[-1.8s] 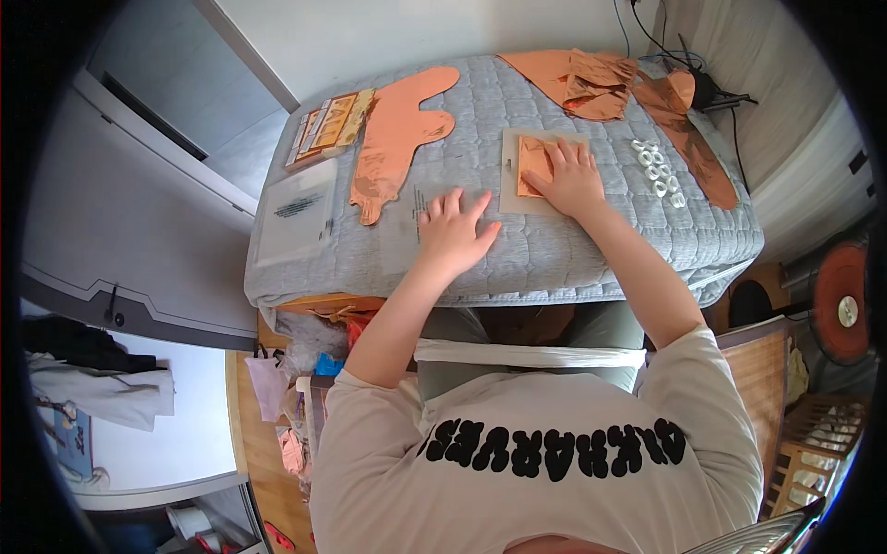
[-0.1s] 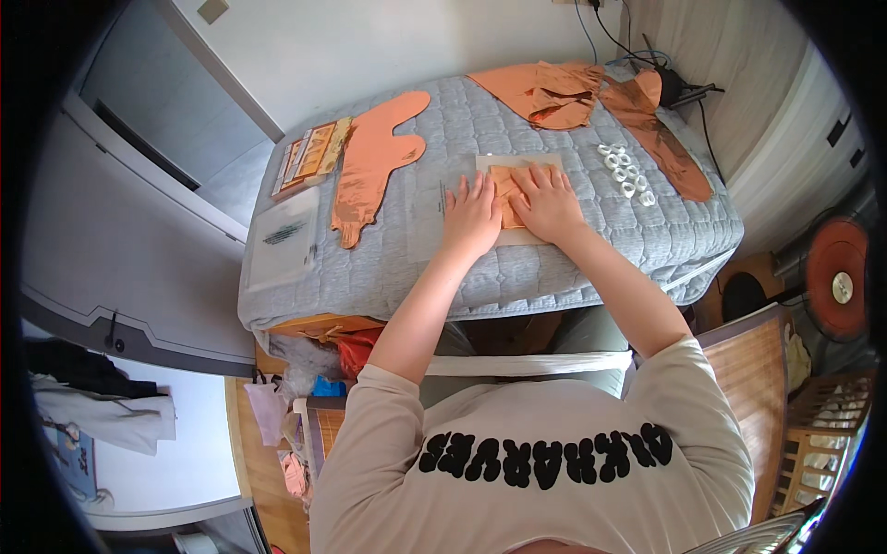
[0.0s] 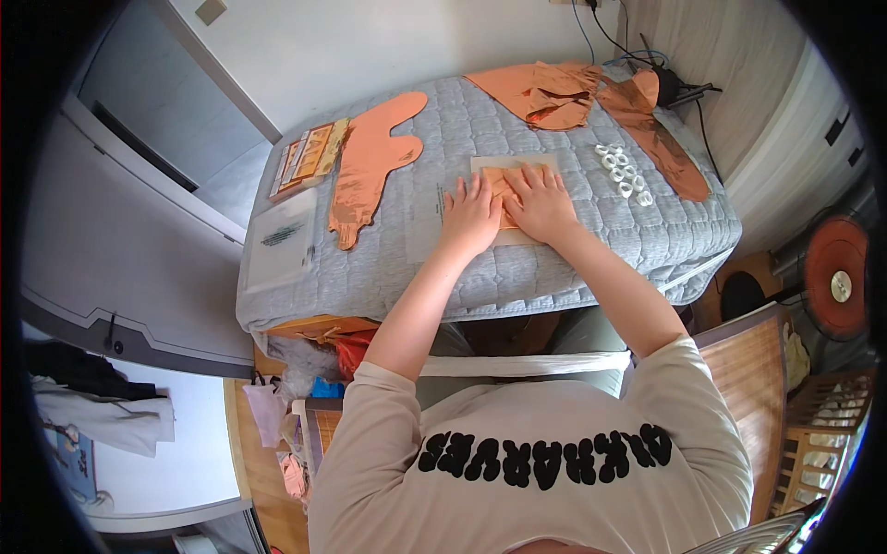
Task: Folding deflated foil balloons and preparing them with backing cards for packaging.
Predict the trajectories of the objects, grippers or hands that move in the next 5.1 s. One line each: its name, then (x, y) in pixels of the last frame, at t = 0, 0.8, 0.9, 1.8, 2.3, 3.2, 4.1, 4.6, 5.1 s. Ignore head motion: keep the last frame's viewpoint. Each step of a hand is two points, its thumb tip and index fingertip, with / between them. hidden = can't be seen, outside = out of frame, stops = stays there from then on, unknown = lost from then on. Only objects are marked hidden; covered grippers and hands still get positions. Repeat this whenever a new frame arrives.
folded rose-gold balloons with backing card: (516, 198) (484, 210) (483, 210) (473, 212) (459, 214) (434, 220) (475, 226) stops
clear plastic bag with printed warning: (463, 216) (458, 217) (457, 217) (458, 217) (451, 218) (433, 223) (476, 229) stops
left hand: (496, 201)/(482, 177) (485, 223)/(460, 182) (485, 224)/(461, 182) (473, 219)/(463, 185) (473, 217)/(465, 183) unknown
right hand: (508, 197)/(512, 172) (490, 201)/(494, 170) (493, 203)/(496, 173) (496, 215)/(499, 190) (493, 226)/(493, 206) (483, 232)/(479, 226) (691, 149)/(694, 142) (700, 140)/(699, 140) (562, 266)/(558, 257)

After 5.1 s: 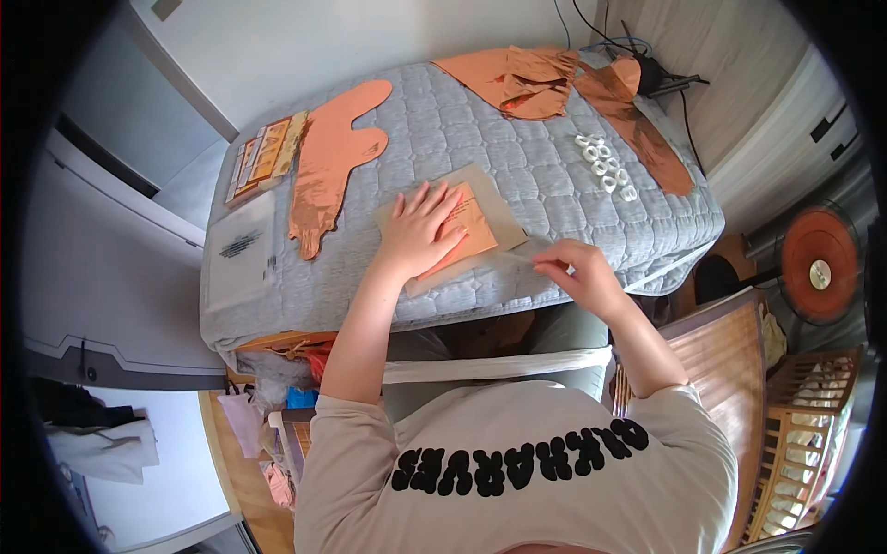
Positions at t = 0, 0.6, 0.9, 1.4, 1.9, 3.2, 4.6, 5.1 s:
folded rose-gold balloons with backing card: (452, 227) (453, 227) (453, 227) (454, 227) (453, 226) (462, 199) hidden (478, 251)
clear plastic bag with printed warning: (453, 230) (455, 230) (454, 230) (455, 229) (454, 229) (462, 204) hidden (478, 251)
left hand: (462, 232)/(455, 192) (469, 239)/(455, 191) (477, 243)/(453, 189) (478, 242)/(453, 189) (472, 232)/(453, 189) (472, 195)/(467, 162) unknown
right hand: (543, 268)/(539, 258) (530, 250)/(532, 243) (512, 251)/(510, 238) (513, 244)/(518, 237) (508, 239)/(514, 229) (469, 263)/(469, 243) (586, 280)/(591, 244) (547, 273)/(546, 270)

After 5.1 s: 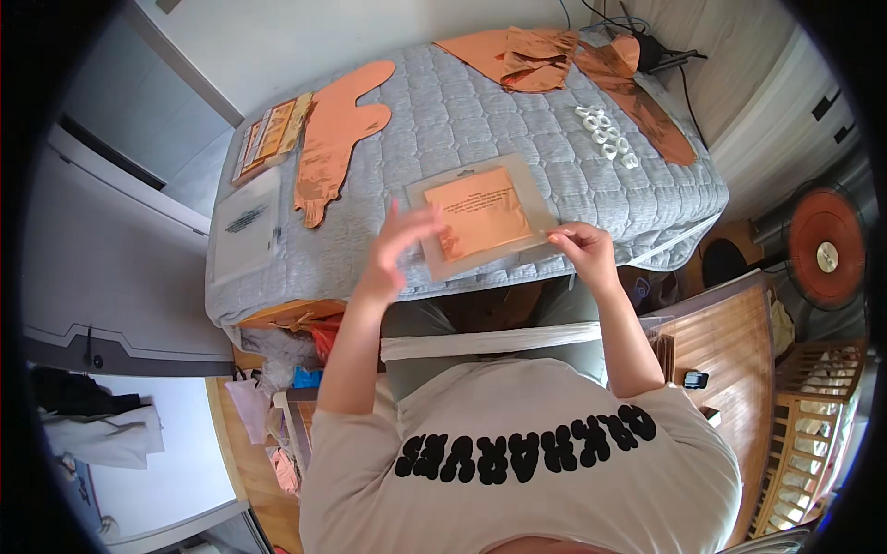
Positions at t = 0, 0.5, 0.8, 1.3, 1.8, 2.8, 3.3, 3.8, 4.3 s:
folded rose-gold balloons with backing card: (478, 215) (471, 223) (470, 222) (469, 220) (477, 231) (683, 370) (665, 365) (674, 356) (674, 356)
clear plastic bag with printed warning: (478, 215) (471, 223) (470, 222) (469, 220) (477, 231) (683, 370) (665, 365) (674, 356) (674, 356)
thin adhesive liner strip: (392, 247) (406, 286) hidden hidden hidden hidden hidden hidden hidden
left hand: (412, 272)/(440, 218) (437, 289)/(434, 279) (427, 281)/(426, 275) (418, 273)/(415, 260) (403, 275)/(401, 257) (378, 280)/(420, 217) (475, 332)/(482, 284) (467, 350)/(451, 307) (452, 370)/(453, 363)
right hand: (549, 239)/(548, 236) (545, 252)/(552, 255) (542, 251)/(554, 259) (540, 250)/(549, 254) (550, 261)/(546, 263) (691, 360)/(701, 358) (655, 355)/(665, 357) (612, 310)/(612, 300) (446, 389)/(425, 385)

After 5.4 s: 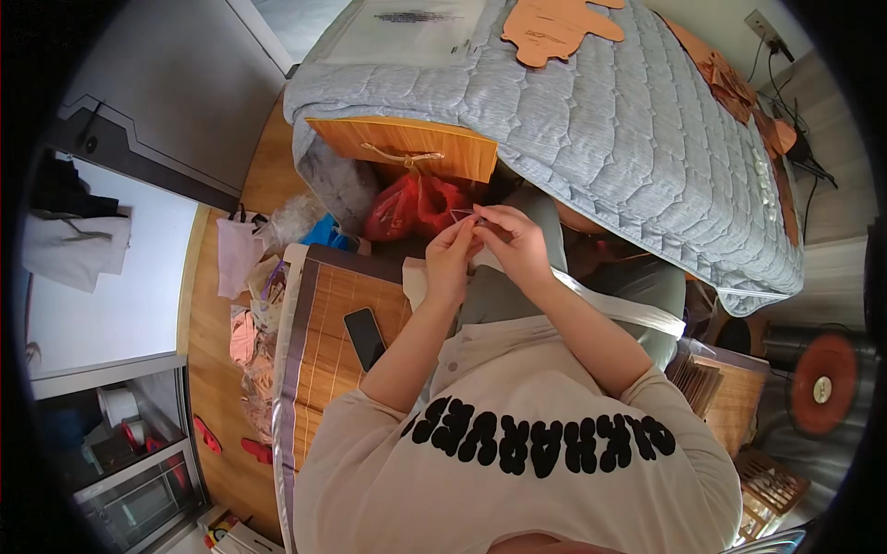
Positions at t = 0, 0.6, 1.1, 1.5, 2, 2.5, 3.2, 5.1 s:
thin adhesive liner strip: (464, 215) (445, 198) hidden hidden hidden hidden hidden hidden
red plastic bag: (416, 208) (409, 206) (418, 211) (467, 188) stops
rose-gold letter A foil balloon: hidden hidden hidden hidden (729, 93) (712, 92) (704, 97) (650, 143)
left hand: (467, 223)/(475, 214) (428, 212)/(427, 218) (424, 228)/(423, 232) (435, 230)/(423, 218) (733, 134)/(737, 120) (709, 123)/(703, 91) (715, 130)/(706, 96) (653, 78)/(635, 74)
right hand: (484, 227)/(478, 211) (454, 203)/(452, 200) (473, 217)/(454, 199) (584, 226)/(572, 216) (727, 116)/(726, 110) (721, 115)/(720, 114) (729, 91)/(728, 93) (724, 141)/(712, 120)

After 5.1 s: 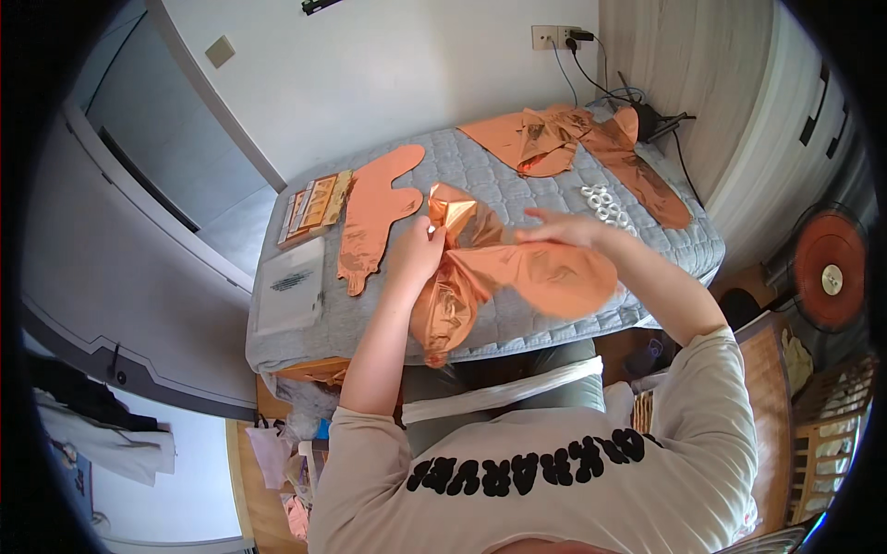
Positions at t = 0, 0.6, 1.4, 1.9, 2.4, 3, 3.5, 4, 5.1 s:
rose-gold letter A foil balloon: (492, 263) (477, 252) (465, 241) (444, 242) stops
rose-gold letter F foil balloon: (373, 211) (373, 211) (373, 211) (371, 216) (369, 219) (370, 216) (369, 214) (373, 213) (469, 101)
stack of printed backing cards: (315, 206) (315, 206) (315, 206) (315, 206) (315, 206) (315, 206) (304, 207) (291, 211) (291, 211)
left hand: (440, 230)/(429, 236) (439, 251)/(427, 221) (354, 264)/(330, 249) (367, 290)/(339, 278) (367, 290)/(340, 279) (336, 233)/(327, 216) (333, 214)/(321, 215) (336, 211)/(327, 203) (406, 259)/(394, 248)
right hand: (512, 237)/(518, 208) (536, 243)/(526, 212) (536, 263)/(534, 253) (361, 295)/(359, 287) (361, 294)/(364, 288) (361, 293)/(367, 284) (358, 292)/(364, 284) (357, 287)/(363, 281) (566, 72)/(560, 68)

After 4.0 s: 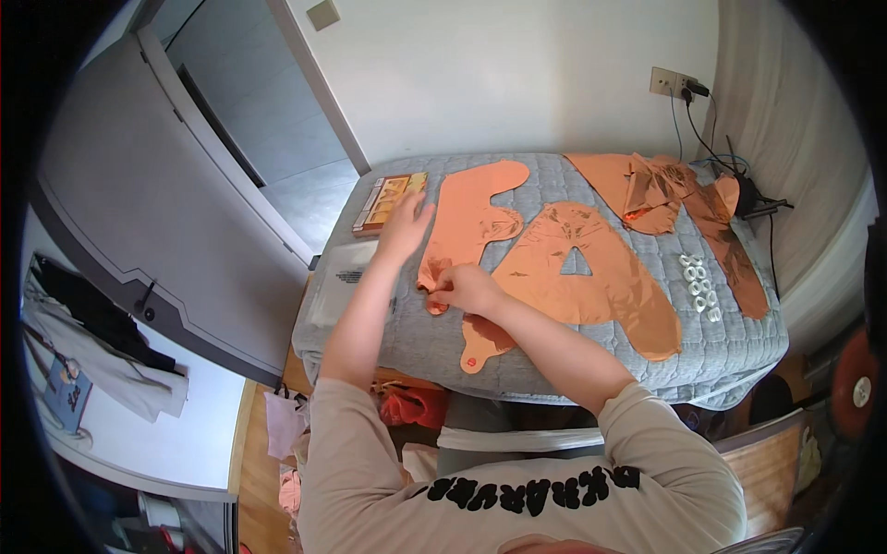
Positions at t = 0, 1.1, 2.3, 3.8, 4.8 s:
rose-gold letter F foil balloon: (466, 223) (588, 131) (602, 289) (568, 281) (569, 272)
left hand: (428, 211)/(418, 200) (494, 283)/(484, 268) (462, 276)/(443, 255) (488, 325)/(493, 291) (478, 316)/(489, 289)
right hand: (434, 298)/(440, 293) (695, 131)/(688, 125) (568, 372)/(565, 367) (557, 329)/(566, 278) (595, 319)/(598, 277)

